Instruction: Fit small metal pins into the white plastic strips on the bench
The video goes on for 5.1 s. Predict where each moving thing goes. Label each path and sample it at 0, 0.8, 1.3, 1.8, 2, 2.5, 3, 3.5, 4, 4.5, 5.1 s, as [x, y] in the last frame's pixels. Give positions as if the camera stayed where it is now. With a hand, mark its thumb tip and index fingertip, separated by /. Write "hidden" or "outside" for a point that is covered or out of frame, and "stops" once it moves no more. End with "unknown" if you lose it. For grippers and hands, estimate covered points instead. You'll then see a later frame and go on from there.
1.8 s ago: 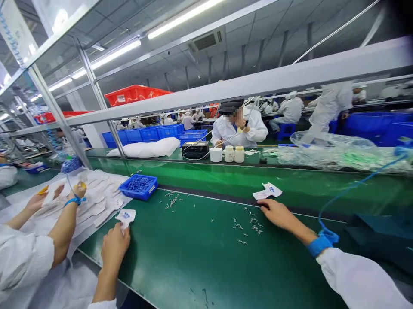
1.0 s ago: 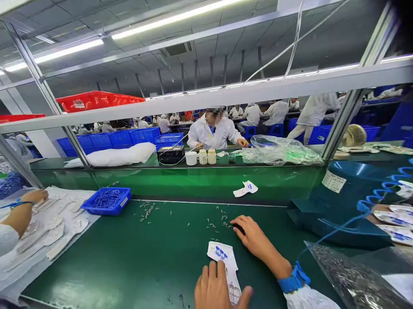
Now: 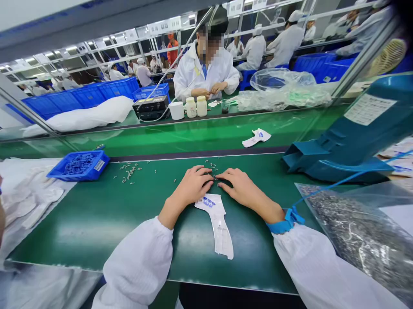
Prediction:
small metal pins: hidden [218, 175] [216, 174] [216, 184] [216, 184] [217, 176] [219, 176] [222, 176] [224, 177] [223, 172] [222, 173]
left hand: [211, 183]/[216, 181] [218, 178]/[218, 175] [214, 174]/[215, 177] [214, 187]/[214, 184] [216, 186]/[215, 186] [214, 179]/[216, 177] [219, 191]/[220, 192] [214, 202]/[215, 200] [220, 183]/[222, 180] [222, 175]/[226, 178] [222, 172]/[219, 183]
right hand: [221, 183]/[217, 179] [218, 177]/[218, 175] [222, 177]/[217, 176] [221, 185]/[217, 184] [220, 183]/[218, 185] [221, 175]/[219, 178] [228, 182]/[220, 183] [233, 183]/[227, 182] [226, 175]/[223, 176] stops

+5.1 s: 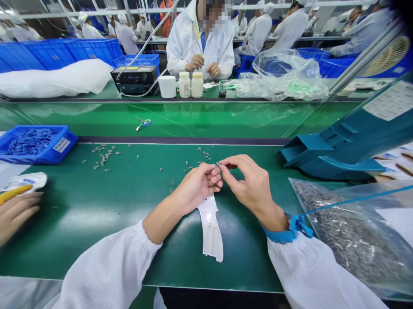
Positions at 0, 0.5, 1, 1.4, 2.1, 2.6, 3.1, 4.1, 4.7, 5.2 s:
white plastic strip with blue buttons: [209, 221] [209, 221] [209, 221] [209, 221] [209, 221] [209, 221] [209, 221] [209, 221] [210, 229] [209, 230]
small metal pins: [217, 165] [221, 164] [221, 163] [220, 166] [219, 165] [219, 166] outside hidden hidden hidden
left hand: [218, 164]/[214, 176] [223, 166]/[221, 171] [221, 166]/[221, 166] [217, 166]/[220, 170] [216, 167]/[219, 168] [219, 164]/[219, 178] [213, 161]/[213, 172] [201, 253]/[208, 232] stops
right hand: [224, 167]/[220, 167] [226, 167]/[221, 167] [225, 166]/[223, 167] [226, 168]/[223, 168] [220, 167]/[221, 165] [223, 168]/[222, 167] outside [222, 186]/[218, 189] [216, 238]/[213, 243] [216, 237]/[216, 244]

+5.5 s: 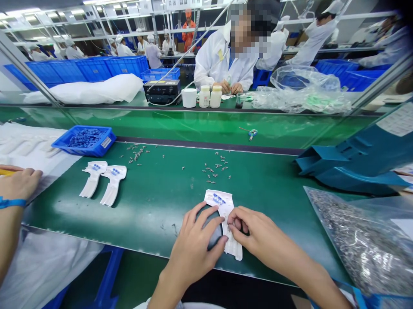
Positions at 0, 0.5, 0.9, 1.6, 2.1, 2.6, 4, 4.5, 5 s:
white plastic strip with blue buttons: [227, 220] [227, 217] [227, 217] [227, 217] [229, 218] [229, 218] [229, 209] [237, 112] [250, 130]
left hand: [221, 236]/[226, 220] [204, 188]/[207, 186] [206, 182]/[208, 185] [235, 236]/[238, 235] [233, 247]/[229, 217] [236, 248]/[230, 216] [226, 240]/[217, 206] [212, 134]/[206, 128] [191, 151]/[186, 144]
right hand: [233, 226]/[230, 226] [235, 216]/[233, 219] [244, 215]/[241, 219] [239, 228]/[236, 239] [235, 224]/[235, 233] [237, 223]/[238, 232] [239, 217]/[234, 213] unknown

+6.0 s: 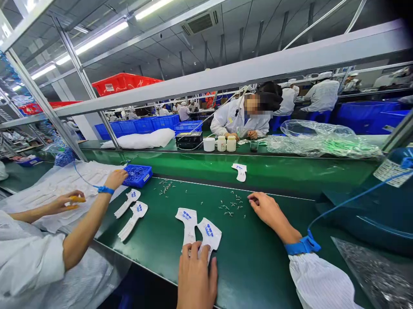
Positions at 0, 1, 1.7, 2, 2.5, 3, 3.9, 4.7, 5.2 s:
white plastic strip with blue buttons: [209, 240] [222, 237] [221, 241] [221, 240] [221, 241] [223, 239] [225, 240] [225, 240] [227, 243]
white plastic strip with blue buttons: [189, 227] [197, 222] stops
left hand: [210, 258]/[212, 248] [222, 251]/[226, 254] [226, 269]/[224, 254] [225, 268]/[223, 254] [225, 267]/[222, 254] [224, 266]/[223, 253] [228, 268]/[233, 261] [228, 262]/[232, 262] [235, 273]/[232, 253]
right hand: [252, 200]/[247, 199] [223, 243]/[224, 235] [224, 248]/[216, 236] [228, 247]/[218, 237] [227, 247]/[227, 256] [234, 259]/[226, 260] [229, 256]/[228, 244] [231, 249]/[233, 259] [236, 252]/[236, 262]

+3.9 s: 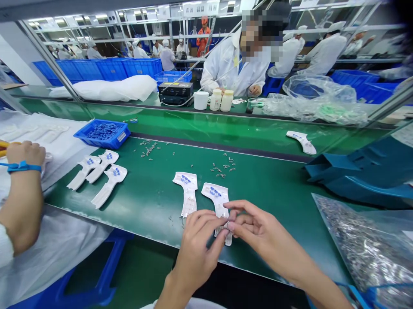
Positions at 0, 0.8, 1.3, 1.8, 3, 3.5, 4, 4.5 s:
white plastic strip with blue buttons: [221, 206] [221, 206] [223, 208] [224, 209] [281, 124] stops
white plastic strip with blue buttons: [188, 191] [188, 191] [188, 191] [188, 191] [189, 189] [221, 204] [229, 209] [231, 212]
left hand: [223, 231]/[229, 224] [224, 227]/[229, 228] [226, 231]/[224, 214] [226, 230]/[225, 214] [190, 212]/[193, 196] [220, 233]/[226, 215] [229, 243]/[231, 217] [237, 246]/[232, 218]
right hand: [228, 223]/[223, 209] [230, 216]/[229, 223] [229, 214]/[227, 221] [229, 215]/[229, 217] [243, 147]/[241, 146] [242, 170]/[239, 171] [240, 173]/[236, 175] [235, 217]/[235, 222]

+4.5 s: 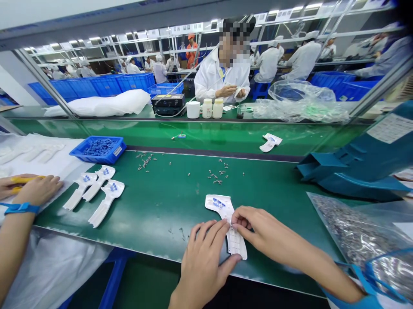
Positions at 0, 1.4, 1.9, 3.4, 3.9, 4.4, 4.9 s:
white plastic strip with blue buttons: [228, 220] [228, 218] [229, 219] [228, 219] [227, 218] [220, 214] [228, 141]
left hand: [239, 255]/[232, 226] [237, 254]/[228, 223] [235, 253]/[229, 223] [236, 252]/[230, 224] [236, 252]/[229, 223] [226, 249]/[223, 223] [165, 235]/[167, 217]
right hand: [234, 224]/[234, 230] [232, 223]/[236, 231] [242, 178]/[239, 175] [232, 223]/[238, 232] [234, 223]/[239, 231] [218, 226]/[222, 227] [229, 147]/[228, 148]

